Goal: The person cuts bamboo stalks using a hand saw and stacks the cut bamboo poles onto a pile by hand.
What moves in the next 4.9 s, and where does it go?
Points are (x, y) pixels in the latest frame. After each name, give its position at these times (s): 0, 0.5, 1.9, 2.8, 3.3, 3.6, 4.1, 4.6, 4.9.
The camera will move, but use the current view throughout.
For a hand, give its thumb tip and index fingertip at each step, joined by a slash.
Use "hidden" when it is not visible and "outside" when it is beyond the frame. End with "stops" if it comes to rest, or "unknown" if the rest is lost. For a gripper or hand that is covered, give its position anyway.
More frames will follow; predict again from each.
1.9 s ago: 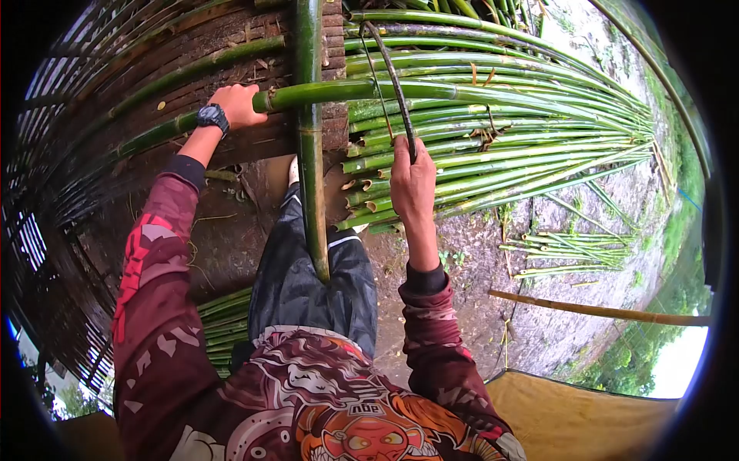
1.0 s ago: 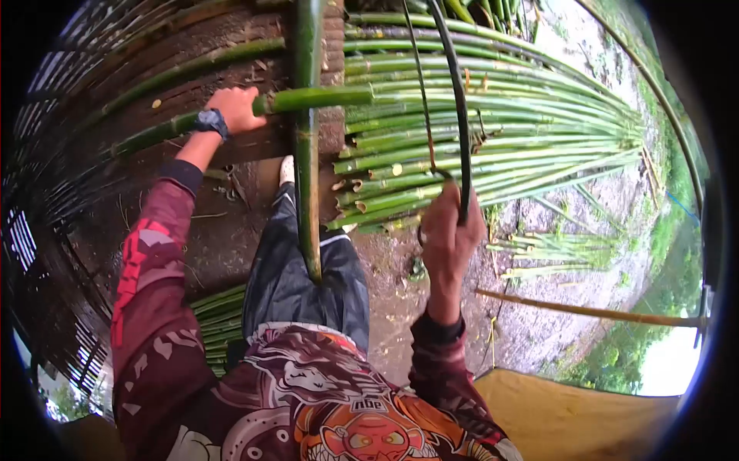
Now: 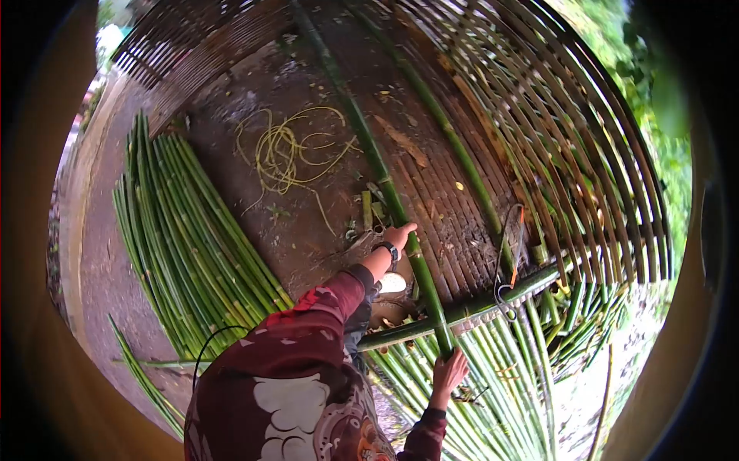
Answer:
green bamboo pole: (379, 173) (276, 228) hidden hidden hidden hidden hidden hidden hidden
green bamboo pole: hidden hidden hidden hidden (484, 366) (480, 382) (485, 425) (408, 343) (368, 251)
left hand: (413, 220)/(412, 225) (365, 294)/(365, 294) (201, 288)/(203, 290) (310, 298)/(308, 295) (304, 271)/(307, 265) (337, 272)/(340, 267) (465, 415)/(476, 392) (281, 252)/(313, 239) (326, 203)/(361, 170)
right hand: (442, 357)/(458, 347) (459, 389)/(470, 384) (440, 345)/(438, 335) (423, 374)/(417, 375) (465, 331)/(453, 339) (458, 354)/(457, 349) (420, 387)/(426, 368) (487, 413)/(470, 399) (473, 367)/(467, 360)

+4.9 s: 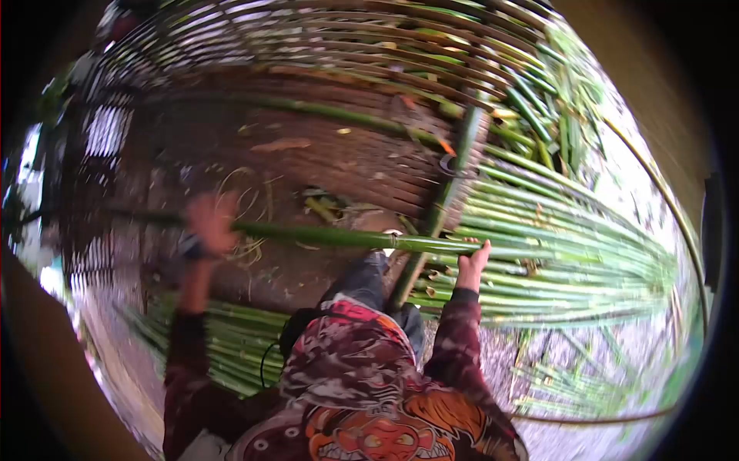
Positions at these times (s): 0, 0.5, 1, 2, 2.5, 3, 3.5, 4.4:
bow hand saw: (425, 136) (425, 136) (425, 136) (423, 129) (456, 154) (456, 164) (466, 168) (491, 238)
green bamboo pole: (300, 234) (313, 208) (292, 178) (355, 161) (384, 135) (388, 131) (392, 137) (406, 193)
left hand: (236, 232)/(234, 195) (340, 232)/(350, 222) (254, 175)/(261, 162) (385, 172)/(395, 168) (397, 138)/(408, 134) (401, 134)/(408, 132) (401, 142)/(412, 137) (426, 205)/(426, 198)
right hand: (488, 240)/(478, 238) (480, 297)/(505, 262) (492, 277)/(502, 264) (446, 165)/(448, 155) (460, 195)/(464, 200) (450, 197)/(452, 202) (462, 204)/(459, 211) (488, 271)/(484, 279)

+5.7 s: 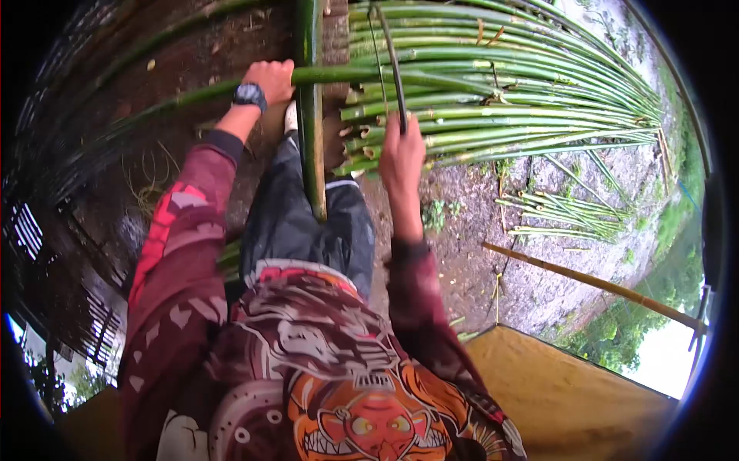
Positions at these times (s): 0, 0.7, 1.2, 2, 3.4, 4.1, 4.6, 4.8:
bow hand saw: (387, 63) (389, 57) (399, 100) (391, 67) (399, 90) (393, 41) (403, 100) (390, 44)
green bamboo pole: (254, 83) (244, 81) (244, 75) (245, 78) (247, 81) (248, 69) stops
right hand: (395, 115)/(396, 124) (384, 123)/(385, 131) (401, 167)/(401, 173) (396, 128)/(396, 136) (404, 155)/(402, 163) (389, 103)/(388, 115) (410, 165)/(407, 176) (401, 72)/(403, 86)

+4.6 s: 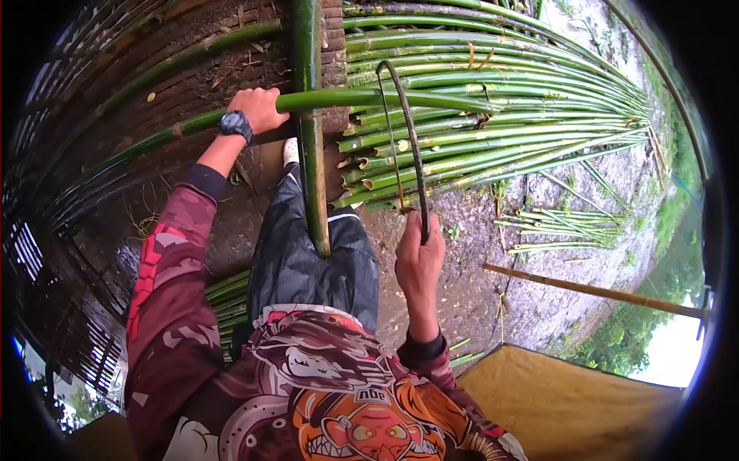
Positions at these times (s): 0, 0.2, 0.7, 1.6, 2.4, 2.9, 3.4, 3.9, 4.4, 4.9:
bow hand saw: (404, 141) (389, 81) (394, 88) (379, 146) (257, 34) stops
green bamboo pole: (248, 111) (245, 108) (246, 105) (227, 113) (131, 187) (128, 207) (192, 305) hidden hidden hidden
left hand: (285, 113)/(271, 103) (285, 113)/(272, 101) (284, 111)/(274, 95) (283, 110)/(274, 95) (192, 170)/(178, 174) (205, 176)/(206, 173) (217, 275)/(222, 269) (253, 385)/(254, 387) (237, 301)/(240, 307) (280, 221)/(278, 204)
right hand: (413, 206)/(411, 215) (402, 112)/(403, 125) (403, 149)/(403, 158) (379, 178)/(378, 186) (279, 135)/(288, 94) (394, 149)/(390, 140) (346, 204)/(337, 193) (232, 366)/(204, 343) (419, 221)/(423, 221) (376, 211)/(376, 213)

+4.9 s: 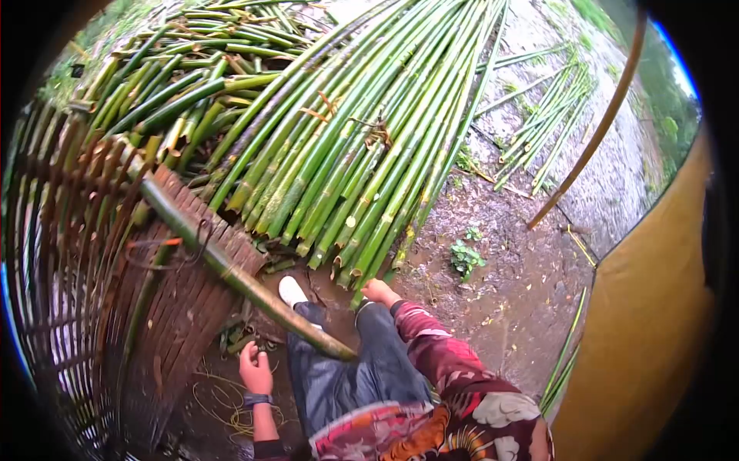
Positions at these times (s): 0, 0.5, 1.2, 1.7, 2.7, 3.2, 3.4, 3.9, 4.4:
thick green bamboo pole: hidden (343, 165) (324, 165) (360, 184) (210, 436) (198, 405) (207, 394) (164, 388) (147, 359)
left hand: (262, 354)/(253, 343) (300, 299)/(297, 290) (299, 300)/(297, 293) (363, 194)/(334, 172) (185, 438)/(160, 423) (209, 385)/(197, 373) (205, 403)/(193, 393) (168, 390)/(158, 377) (142, 379)/(130, 364)
right hand: (359, 290)/(364, 291) (314, 201)/(318, 202) (293, 205)/(300, 206) (331, 269)/(328, 272) (261, 237)/(266, 249) (287, 223)/(298, 244) (270, 175)/(267, 186) (248, 191)/(245, 197) (243, 178)/(239, 184)

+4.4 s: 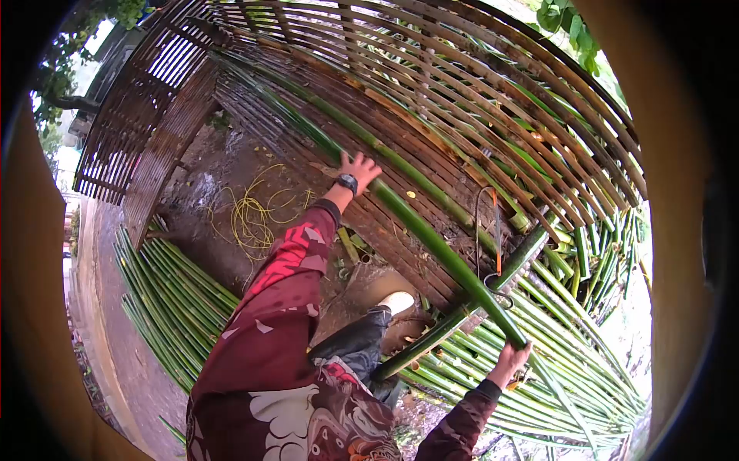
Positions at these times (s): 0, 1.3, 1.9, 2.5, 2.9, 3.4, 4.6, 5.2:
bow hand saw: (488, 242) (479, 239) (464, 338) (506, 284) (500, 292) (509, 329) (504, 358) (518, 316)
thick green bamboo pole: (387, 198) (472, 235) (473, 240) (473, 240) (473, 242) (477, 257) (471, 298) (469, 295)
left hand: (361, 181)/(378, 168) (458, 225)/(469, 220) (451, 226)/(465, 222) (453, 230)/(464, 220) (453, 229)/(463, 220) (458, 246)/(469, 238) (463, 292)/(468, 282) (460, 292)/(466, 282)
right hand: (533, 341)/(528, 332) (474, 297)/(480, 289) (434, 392)/(441, 393) (492, 316)/(489, 319) (484, 325)/(481, 329) (474, 373)/(475, 372) (486, 392)/(480, 395) (507, 344)/(505, 345)

